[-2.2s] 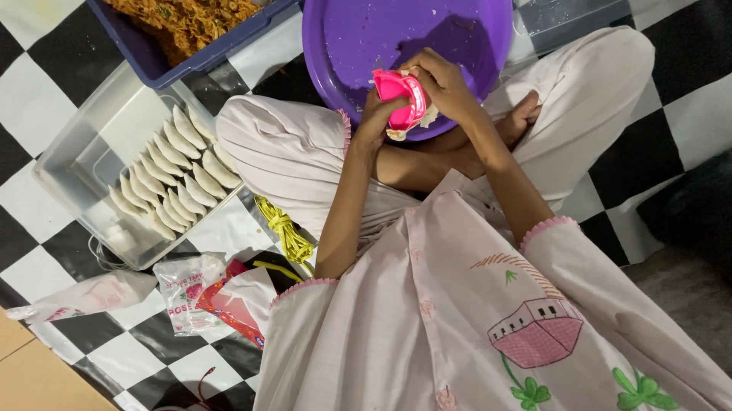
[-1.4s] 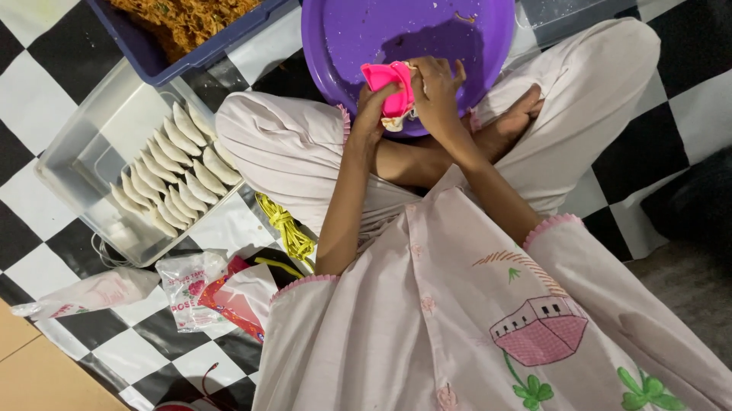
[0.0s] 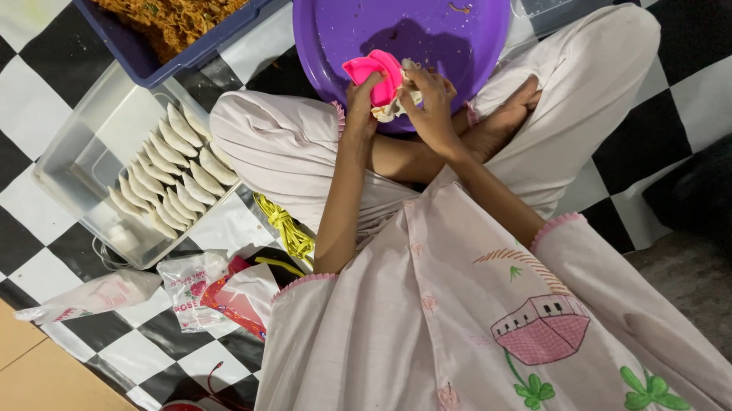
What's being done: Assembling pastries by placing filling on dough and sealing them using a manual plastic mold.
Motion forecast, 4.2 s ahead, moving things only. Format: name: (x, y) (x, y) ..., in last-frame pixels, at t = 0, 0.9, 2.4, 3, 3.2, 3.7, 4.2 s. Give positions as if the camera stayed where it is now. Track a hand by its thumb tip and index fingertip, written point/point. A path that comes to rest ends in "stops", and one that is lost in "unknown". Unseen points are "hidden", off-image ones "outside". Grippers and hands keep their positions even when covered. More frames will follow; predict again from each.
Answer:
pink plastic pastry mold: (375, 75) (368, 71) (379, 83) (397, 86) (401, 89) (409, 111) (402, 94)
clump of dough trimmings: (400, 94) (404, 88) (434, 51) stops
left hand: (378, 76)/(377, 70) (368, 70)/(369, 69) (360, 63)/(380, 59) (382, 60)/(402, 66) (388, 66)/(401, 68) (406, 104)/(410, 107) (393, 75)/(402, 92)
right hand: (399, 93)/(399, 76) (380, 115)/(394, 88) (381, 114)/(397, 78) (409, 98)/(407, 80) (418, 92)/(414, 78) (419, 93)/(419, 93) (426, 68)/(416, 74)

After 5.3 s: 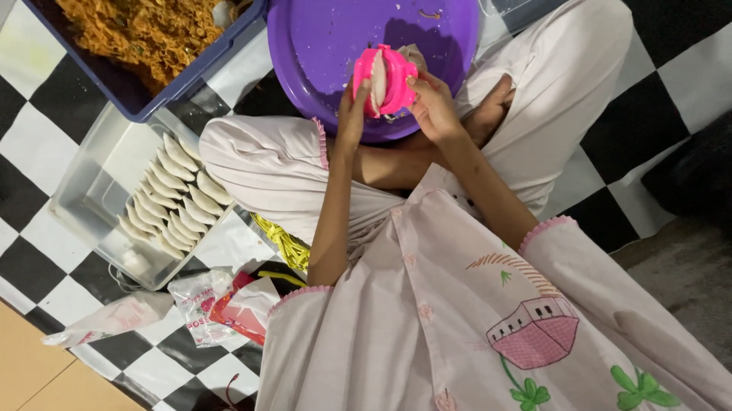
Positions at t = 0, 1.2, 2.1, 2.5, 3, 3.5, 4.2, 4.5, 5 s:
pink plastic pastry mold: (384, 81) (365, 72) (345, 71) (338, 80) stops
crescent-shaped filled pastry: (379, 80) (369, 71) (395, 76) (378, 75) (361, 88) (353, 102) (359, 113) (360, 110) (374, 113)
left hand: (366, 83)/(368, 71) (349, 74)/(368, 67) (322, 81)/(311, 72) (394, 114)/(370, 86) (357, 107)/(340, 89) (346, 118)/(341, 97) (357, 128)/(356, 99) (364, 124)/(361, 94) (396, 137)/(390, 111)
right hand: (412, 82)/(406, 71) (384, 74)/(382, 57) (400, 89)/(403, 57) (395, 84)/(396, 51) (387, 97)/(377, 94) (375, 121)/(367, 97) (358, 124)/(351, 78) (366, 119)/(354, 83) (368, 112)/(350, 81)

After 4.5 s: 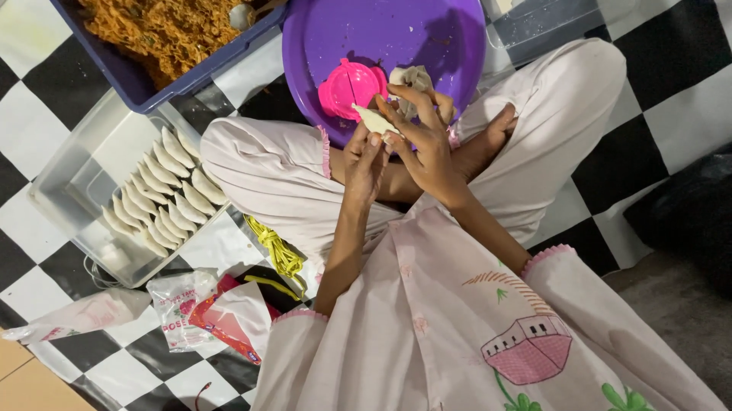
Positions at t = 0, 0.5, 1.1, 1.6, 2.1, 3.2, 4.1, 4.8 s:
crescent-shaped filled pastry: (376, 121) (390, 126) (408, 136) (414, 142) (386, 136) (382, 124) (167, 206) (151, 227)
left hand: (376, 135)/(375, 106) (407, 150)/(404, 125) (408, 149)/(405, 125) (411, 149)/(411, 126) (370, 132)/(389, 108) (382, 129)/(371, 111) (168, 205)/(166, 196) (140, 242)/(126, 241)
right hand: (384, 131)/(376, 96) (387, 125)/(373, 94) (406, 104)/(392, 101) (402, 100)/(399, 96) (433, 105)/(446, 112) (398, 130)/(407, 118) (438, 134)/(438, 126) (413, 145)/(409, 134)

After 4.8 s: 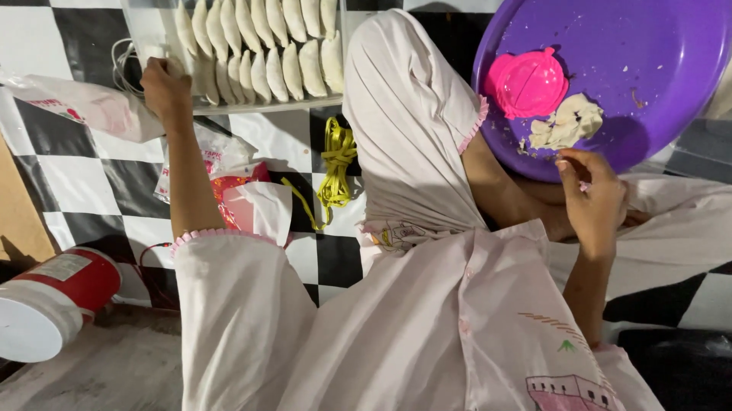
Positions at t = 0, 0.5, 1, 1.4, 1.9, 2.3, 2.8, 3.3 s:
crescent-shaped filled pastry: (213, 72) (187, 76) (196, 87) (204, 98) stops
clump of dough trimmings: (568, 122) (568, 122) (568, 122) (568, 122) (568, 122) (562, 139) (642, 156) (623, 163)
left hand: (183, 79)/(170, 68) (195, 80)/(178, 69) (184, 63)/(163, 52) (442, 78)/(452, 66) (521, 100)/(534, 89) (523, 98)/(535, 89) (524, 100)/(537, 96) (526, 104)/(540, 100)
right hand: (562, 166)/(566, 153) (556, 165)/(560, 152) (558, 162)/(561, 147) (582, 132)/(603, 116) (559, 135)/(606, 107) (552, 143)/(565, 127) (706, 157)/(683, 124) (663, 139)/(640, 166)

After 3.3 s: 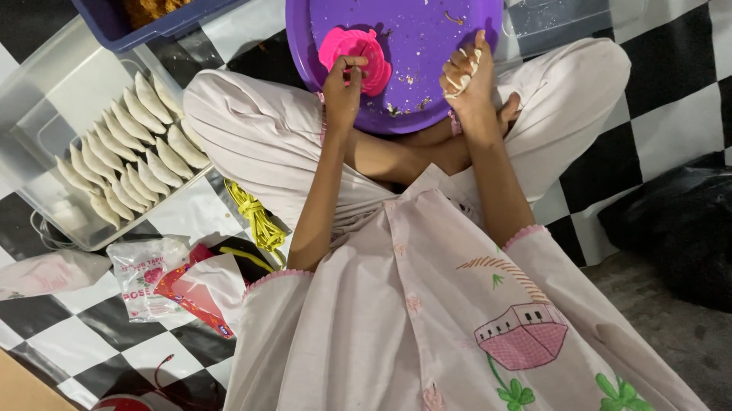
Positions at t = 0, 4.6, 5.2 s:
left hand: (357, 71)/(365, 62) (363, 75)/(372, 71) (320, 92)/(352, 71)

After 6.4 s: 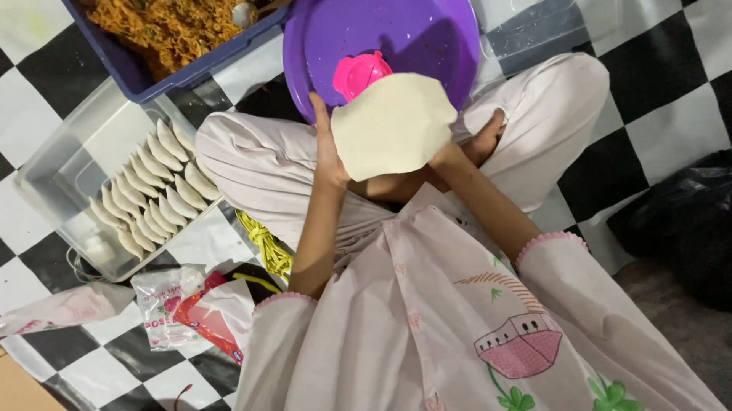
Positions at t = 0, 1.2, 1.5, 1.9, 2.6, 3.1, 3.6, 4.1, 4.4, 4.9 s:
pink plastic pastry mold: (363, 75) (363, 75) (363, 75) (363, 75) (351, 76) (344, 77) (340, 78) (361, 69) (357, 68) hidden
flat dough sheet: (392, 126) (389, 84) (389, 86) (390, 86) (390, 88) (388, 97) (389, 97) (388, 93) (385, 93) (378, 81)
left hand: (308, 103)/(359, 101) (348, 67)/(350, 58) (350, 67)/(348, 56) (349, 65)/(344, 53) (340, 61)/(339, 62) (367, 83)/(361, 73) (363, 84)/(363, 81) (357, 73)/(351, 84) (353, 71)/(355, 82) (334, 66)/(354, 67)
right hand: (410, 91)/(385, 90) (419, 88)/(415, 85) (417, 88)/(416, 84) (422, 89)/(422, 87) (427, 87)/(419, 85) (424, 89)/(415, 89) (430, 86)/(416, 85) (436, 79)/(424, 77) (437, 76)/(426, 74) (436, 49)/(431, 46)

